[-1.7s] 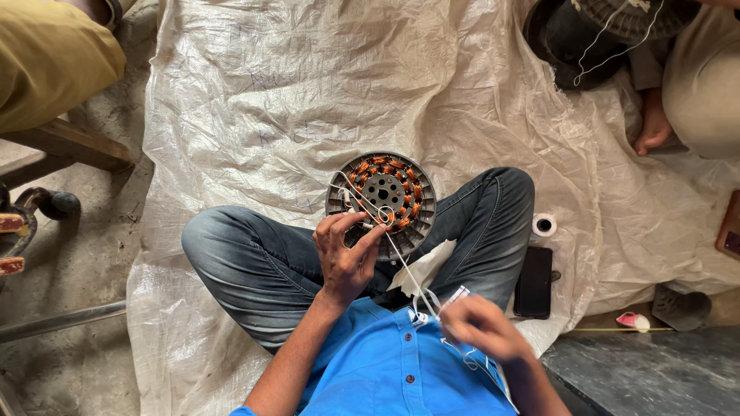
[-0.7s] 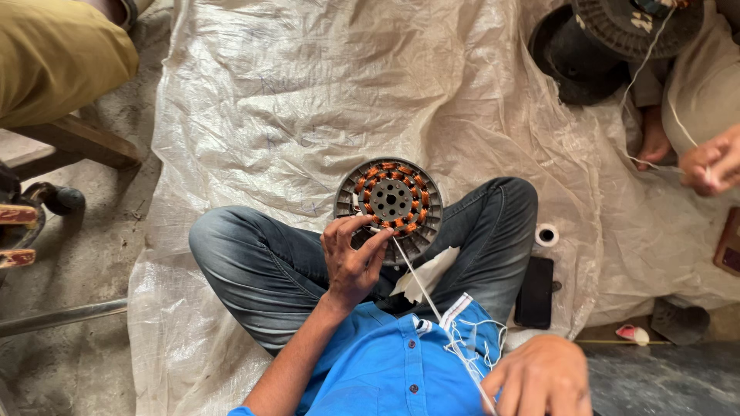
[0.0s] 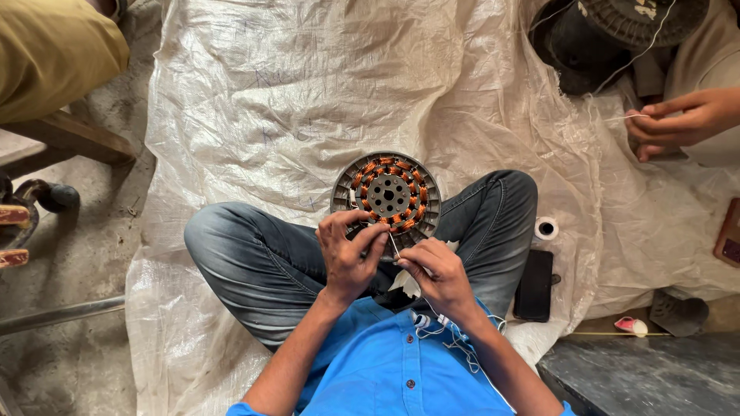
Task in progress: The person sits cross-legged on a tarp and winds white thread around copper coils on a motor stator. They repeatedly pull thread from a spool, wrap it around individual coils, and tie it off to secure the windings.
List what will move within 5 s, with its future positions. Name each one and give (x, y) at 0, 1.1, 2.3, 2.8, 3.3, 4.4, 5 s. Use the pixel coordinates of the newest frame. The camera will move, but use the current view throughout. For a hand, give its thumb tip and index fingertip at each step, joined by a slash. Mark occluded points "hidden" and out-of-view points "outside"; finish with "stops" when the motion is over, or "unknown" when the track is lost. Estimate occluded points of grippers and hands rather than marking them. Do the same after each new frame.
white thread: (395, 247) (396, 265) (433, 289) (401, 297) (372, 239) (361, 266) (318, 255)
left hand: (387, 238)/(386, 227) (388, 243)/(390, 230) (399, 310)/(400, 303) (401, 316)/(408, 302) (286, 259)/(271, 239) (339, 270)/(344, 272) (415, 303)/(410, 258)
right hand: (400, 266)/(403, 258) (401, 290)/(400, 283) (540, 246)/(526, 240) (415, 307)/(413, 295) (437, 266)/(438, 258) (425, 283)/(425, 273) (413, 284)/(412, 277)

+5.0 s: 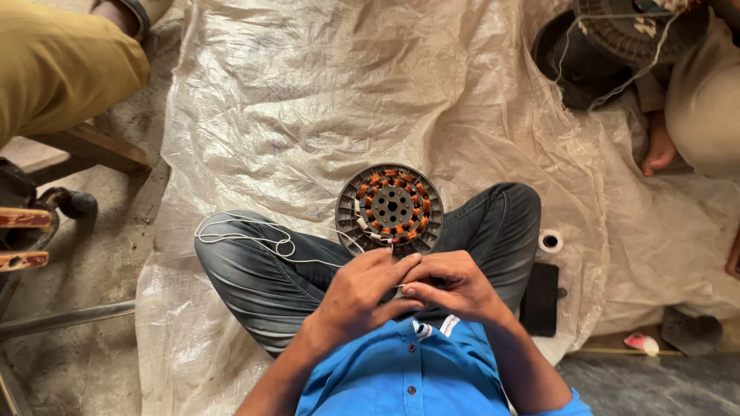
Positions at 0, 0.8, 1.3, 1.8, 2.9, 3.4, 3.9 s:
white thread: (318, 261) (306, 252) (312, 267) (359, 272) (312, 259) (304, 254) (306, 254)
left hand: (414, 308)/(409, 264) (393, 304)/(386, 271) (404, 343)/(395, 336) (350, 283)/(360, 285) (398, 287)/(396, 276) (384, 276)/(385, 264) (387, 270)/(386, 266)
right hand: (412, 290)/(411, 283) (417, 291)/(415, 282) (440, 259)/(435, 248) (421, 317)/(419, 306) (407, 290)/(405, 267) (415, 286)/(417, 245) (414, 274)/(414, 259)

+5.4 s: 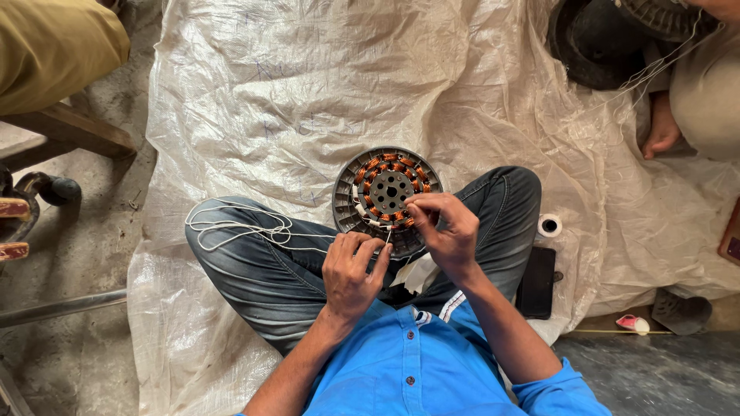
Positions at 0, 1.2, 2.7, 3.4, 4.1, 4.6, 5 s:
white thread: (301, 243) (304, 243) (324, 255) (374, 244) (388, 236) (404, 230) (408, 231)
left hand: (389, 246)/(381, 243) (393, 250)/(400, 234) (403, 271)/(407, 266) (376, 251)/(391, 248) (385, 245)/(397, 247) (394, 241)/(400, 241) (400, 251)/(402, 249)
right hand: (410, 207)/(413, 204) (391, 210)/(393, 201) (374, 328)/(368, 312) (516, 265)/(510, 258) (452, 234)/(461, 220) (469, 297)/(475, 286) (539, 238)/(551, 230)

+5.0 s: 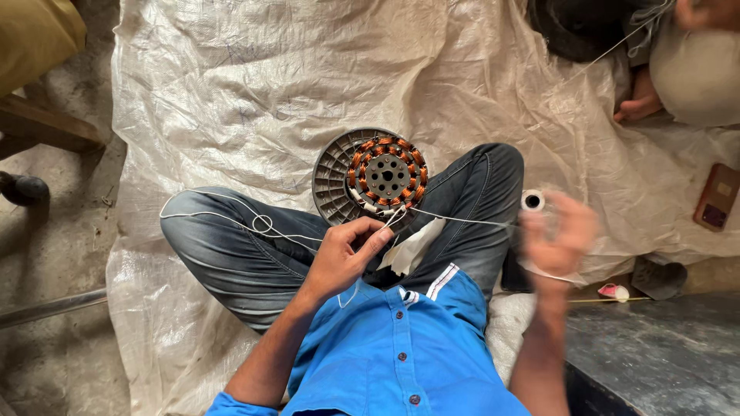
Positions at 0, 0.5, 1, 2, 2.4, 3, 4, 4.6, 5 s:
white thread: (395, 216) (389, 216) (395, 214) (406, 212) (400, 215) (424, 233) (393, 221) (383, 211) (386, 213)
left hand: (388, 238)/(389, 235) (382, 235)/(387, 235) (380, 235)/(388, 235) (364, 229)/(363, 229) (362, 227)/(366, 233) (363, 229)/(370, 234) (389, 237)/(406, 238) (362, 178)/(370, 169) (349, 188)/(338, 170)
right hand: (527, 219)/(539, 210) (486, 249)/(483, 248) (419, 248)/(427, 248) (530, 304)/(515, 298) (441, 249)/(461, 238) (547, 353)/(532, 327) (405, 241)/(404, 220) (393, 245)/(393, 237) (397, 248)/(398, 242)

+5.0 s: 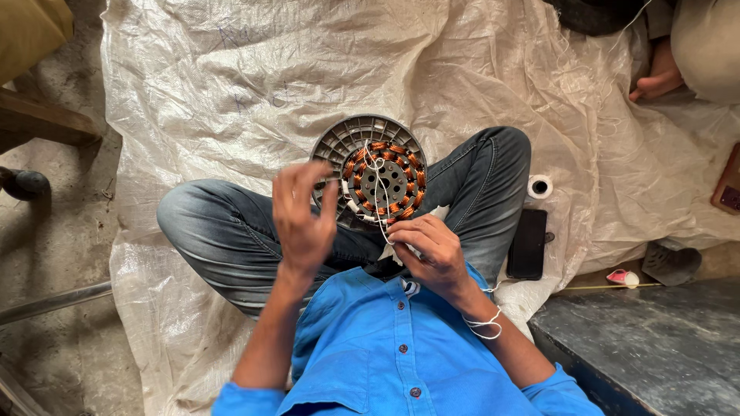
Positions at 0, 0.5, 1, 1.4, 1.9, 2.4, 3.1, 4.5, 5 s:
white thread: (382, 208) (378, 208) (376, 197) (377, 191) (388, 208) (374, 222) (382, 220) (377, 235) (382, 256)
motor stator with copper coils: (384, 183) (372, 182) (368, 178) (372, 179) (373, 180) (371, 171) stops
left hand: (342, 183)/(330, 165) (374, 229)/(369, 215) (374, 228)/(370, 214) (373, 235)/(383, 217) (379, 227)/(382, 213) (370, 218)/(376, 203) (373, 215)/(375, 201) (369, 223)/(371, 206) (375, 240)/(384, 225)
right hand: (394, 243)/(394, 237) (387, 209)/(387, 200) (377, 189)/(380, 184) (381, 186)/(384, 182) (384, 237)/(398, 234) (376, 256)/(381, 244) (381, 238)/(388, 229) (373, 281)/(378, 274) (386, 292)/(389, 281)

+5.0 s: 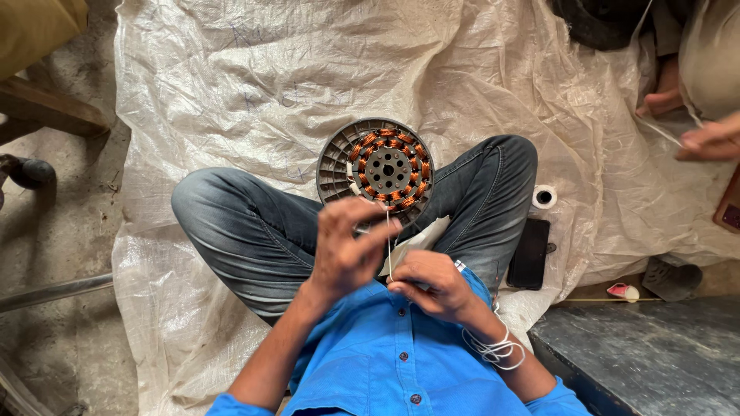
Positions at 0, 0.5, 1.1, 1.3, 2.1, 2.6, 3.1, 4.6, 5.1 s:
white thread: (390, 254) (444, 248) (368, 230) (367, 223) (341, 213) (335, 210) (280, 230) (277, 264) (271, 230)
left hand: (383, 239)/(393, 224) (379, 269)/(379, 250) (224, 256)/(239, 261) (207, 231)/(198, 219) (236, 172)/(194, 163) (162, 160)/(173, 156) (387, 264)/(394, 235) (382, 259)/(383, 244) (363, 248)/(367, 238)
right hand: (393, 290)/(396, 279) (537, 245)/(529, 242) (478, 212)/(483, 205) (452, 227)/(456, 220) (425, 216)/(427, 209) (415, 242)/(415, 232) (397, 254)/(397, 244) (398, 276)/(403, 266) (420, 238)/(421, 231)

